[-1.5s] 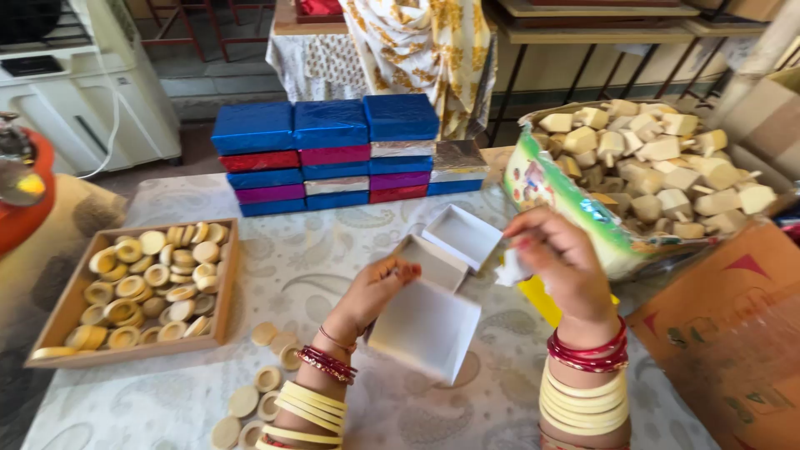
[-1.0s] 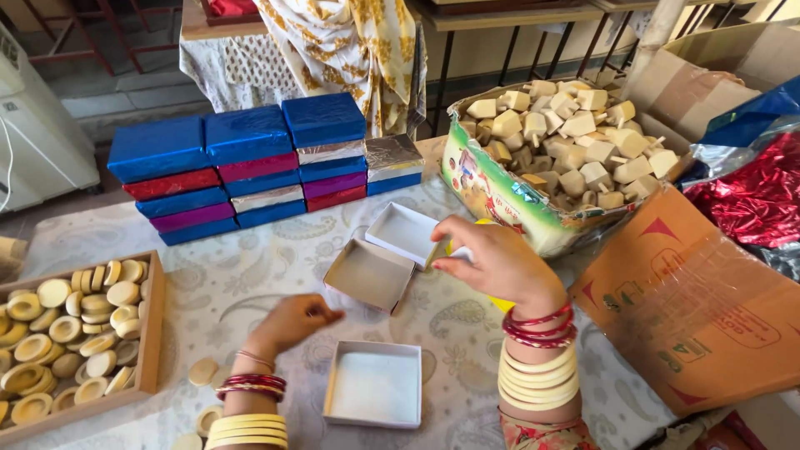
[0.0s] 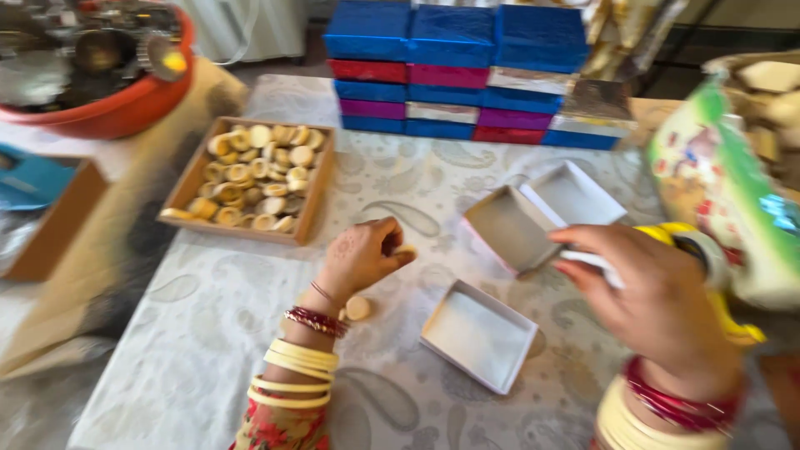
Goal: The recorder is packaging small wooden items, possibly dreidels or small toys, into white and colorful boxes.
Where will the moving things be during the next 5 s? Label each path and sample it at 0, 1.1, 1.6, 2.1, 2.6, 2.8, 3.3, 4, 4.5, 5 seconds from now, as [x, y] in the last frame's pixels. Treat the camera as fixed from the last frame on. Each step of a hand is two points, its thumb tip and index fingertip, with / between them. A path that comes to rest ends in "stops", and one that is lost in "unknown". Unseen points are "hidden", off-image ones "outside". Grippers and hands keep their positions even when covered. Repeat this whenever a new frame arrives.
white square box tray: [479, 336] [528, 303] [549, 289] stops
pink printed box lid: [512, 230] [505, 227] [450, 271] [457, 295] [462, 293] [459, 298] [463, 298] [464, 292] [471, 268] [454, 286]
small white wiping cloth: [590, 264] [535, 304] [481, 252] [481, 284] [472, 308] [479, 270] [489, 294] [458, 309] [523, 250] [439, 299]
left hand: [406, 266]/[393, 251] [453, 263]/[457, 233] [438, 322]/[437, 293] [433, 327]/[439, 254] [437, 332]/[447, 254] [441, 336]/[452, 257] [436, 337]/[448, 261] [435, 336]/[452, 273] [442, 307]/[450, 295] [415, 255]/[422, 256]
right hand: [559, 266]/[562, 234] [515, 317]/[513, 279] [487, 267]/[480, 243] [493, 302]/[483, 297] [485, 319]/[471, 311] [485, 283]/[477, 267] [492, 309]/[484, 298] [479, 320]/[464, 316] [531, 265]/[535, 252] [449, 320]/[442, 308]

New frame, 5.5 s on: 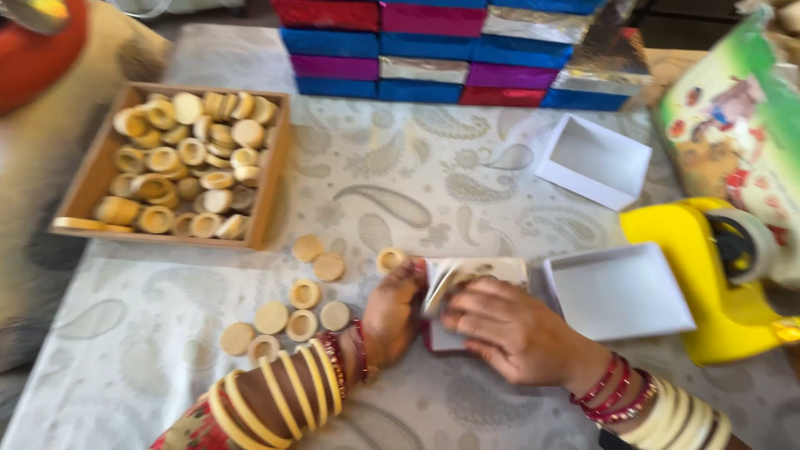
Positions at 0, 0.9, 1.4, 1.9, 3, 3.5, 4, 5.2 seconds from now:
pink printed box lid: [475, 300] [465, 306] [472, 303] [465, 295] [476, 321] [484, 389] [465, 305] [445, 238]
small white wiping cloth: [442, 290] [504, 315] [465, 344] [436, 335] [506, 255] [517, 348] hidden [435, 387]
left hand: [424, 265]/[439, 264] [425, 258]/[436, 268] [429, 257]/[439, 265] [446, 275]/[443, 259] [417, 297]/[477, 311] [485, 440]/[498, 405] [450, 405]/[452, 388] [421, 281]/[395, 211]
right hand: [467, 337]/[452, 314] [522, 333]/[498, 326] [512, 360]/[476, 355] [474, 358]/[441, 350] [540, 274]/[522, 257] [515, 369]/[517, 375] [517, 293]/[500, 283] [463, 374]/[433, 371]

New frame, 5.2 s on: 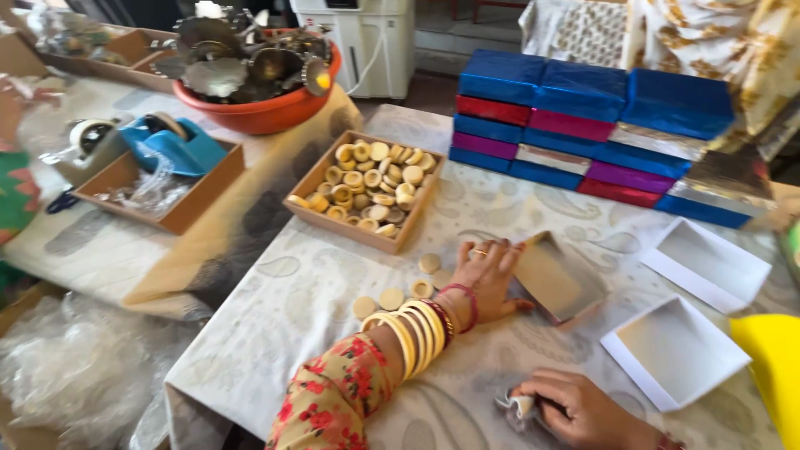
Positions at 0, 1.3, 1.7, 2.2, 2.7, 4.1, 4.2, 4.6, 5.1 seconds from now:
pink printed box lid: [559, 278] [565, 260] stops
small white wiping cloth: [516, 408] [538, 353] [541, 360] [542, 350] [536, 365] [537, 351] [537, 351] [540, 344] [535, 350]
left hand: [528, 309]/[521, 244] [528, 372]/[565, 326] [536, 373]/[564, 322] [545, 372]/[566, 323] [529, 376]/[564, 330] [538, 372]/[564, 324] [540, 373]/[563, 323] [538, 378]/[566, 322] [532, 380]/[568, 330]
right hand: [546, 407]/[519, 392] [560, 373]/[540, 357] [551, 365]/[548, 350] [562, 373]/[544, 355] [546, 381]/[536, 364] [553, 370]/[551, 364] [551, 365]/[550, 354] [546, 370]/[542, 352] [554, 373]/[542, 361]

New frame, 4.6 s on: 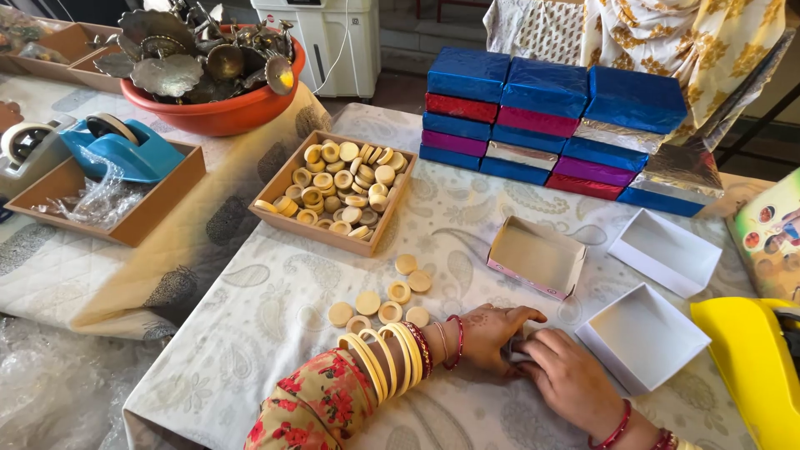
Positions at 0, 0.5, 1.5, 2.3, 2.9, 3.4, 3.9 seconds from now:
small white wiping cloth: [520, 344] [516, 350] [532, 351] [532, 326] [529, 330] [529, 357] [533, 316]
round wooden disc: hidden hidden [521, 355] [525, 337] [529, 337] [532, 337] [525, 320]
left hand: [520, 378]/[543, 319] [515, 380]/[545, 327] [523, 378]/[551, 318] [524, 360]/[528, 320] [514, 352]/[533, 317] [519, 365]/[532, 326] [523, 334]/[521, 327]
right hand: [528, 369]/[523, 351] [536, 372]/[524, 361] [552, 374]/[531, 367] [553, 344]/[537, 327] [546, 347]/[540, 332] [541, 369]/[532, 357] [558, 349]/[542, 309]

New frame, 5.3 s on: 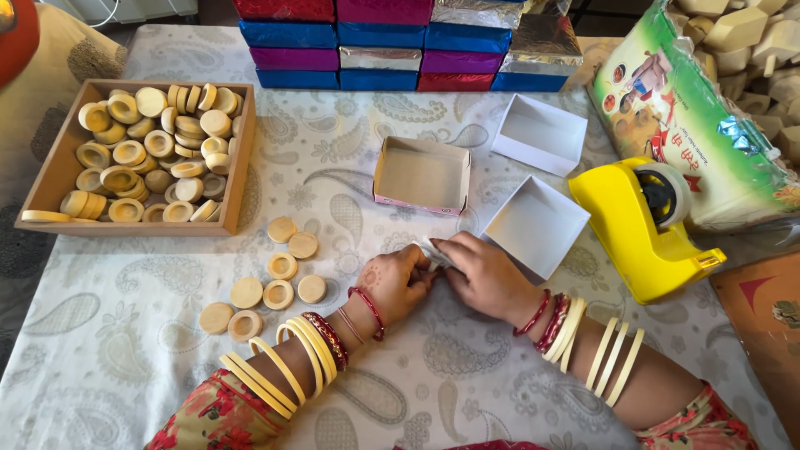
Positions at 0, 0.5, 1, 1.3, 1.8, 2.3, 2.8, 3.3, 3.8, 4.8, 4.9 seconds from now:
small white wiping cloth: [432, 252] [433, 252] [432, 252] [441, 252] [442, 247] [433, 260] [424, 273] [414, 286] [431, 278] [433, 260] [437, 260]
round wooden disc: [425, 262] [427, 264] [430, 265] [431, 266] [427, 260] [546, 232] [520, 241] [537, 251] stops
round wooden disc: [281, 229] [281, 229] [281, 229] [281, 229] [281, 229] [281, 229] [281, 229] hidden hidden [427, 256] [428, 256]
round wooden disc: [302, 245] [302, 245] [302, 245] [302, 245] [302, 245] [302, 245] [302, 245] [310, 249] [344, 262] [448, 299] [448, 299]
left hand: [431, 278]/[422, 266] [431, 282]/[424, 267] [428, 283]/[421, 264] [430, 280]/[419, 267] [422, 276]/[414, 262] [527, 231]/[523, 220] [512, 233]/[521, 223] [322, 253]/[301, 232] [404, 272]/[403, 252] [425, 269]/[426, 208] [430, 273]/[432, 213]
right hand: [450, 273]/[435, 243] [460, 268]/[436, 242] [460, 272]/[438, 247] [454, 266]/[438, 247] [452, 264]/[440, 241] [438, 283]/[421, 265] [469, 275]/[456, 253] [441, 298]/[418, 278] [446, 291]/[427, 271] [453, 278]/[435, 261] [465, 269]/[441, 256]

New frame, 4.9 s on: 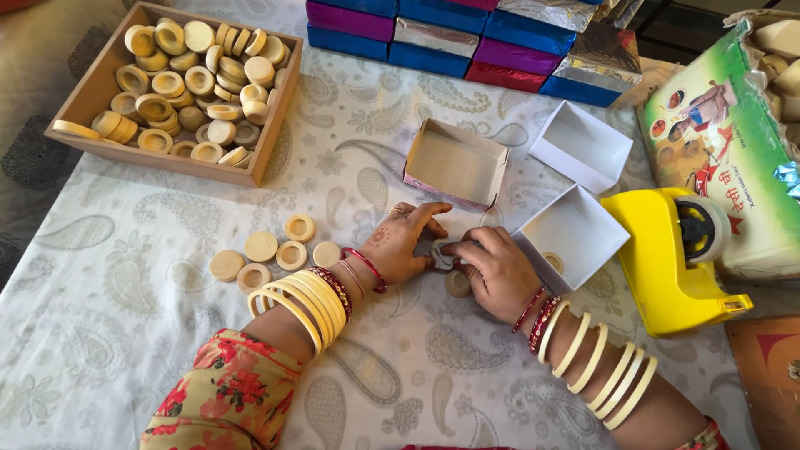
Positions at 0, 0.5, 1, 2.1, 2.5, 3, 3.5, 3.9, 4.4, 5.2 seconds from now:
small white wiping cloth: [444, 254] [452, 262] [459, 274] [457, 269] [474, 267] [449, 262] [438, 259] [451, 259] [462, 260] [454, 254]
round wooden disc: [437, 247] [442, 246] [447, 245] [446, 266] [449, 262] [442, 261] [442, 259] stops
left hand: [433, 266]/[448, 205] [443, 275]/[457, 222] [443, 284]/[459, 235] [444, 283]/[450, 254] [440, 270]/[446, 252] [442, 287]/[443, 242] [438, 276]/[445, 216] [440, 275]/[442, 244] [440, 276]/[441, 246] [447, 268]/[438, 260]
right hand: [471, 267]/[449, 250] [464, 280]/[454, 273] [463, 281]/[460, 267] [460, 284]/[451, 259] [455, 280]/[473, 264] [472, 274]/[443, 253] [445, 282]/[429, 246] [467, 265]/[461, 253] [468, 272]/[464, 263] [474, 266]/[457, 244]

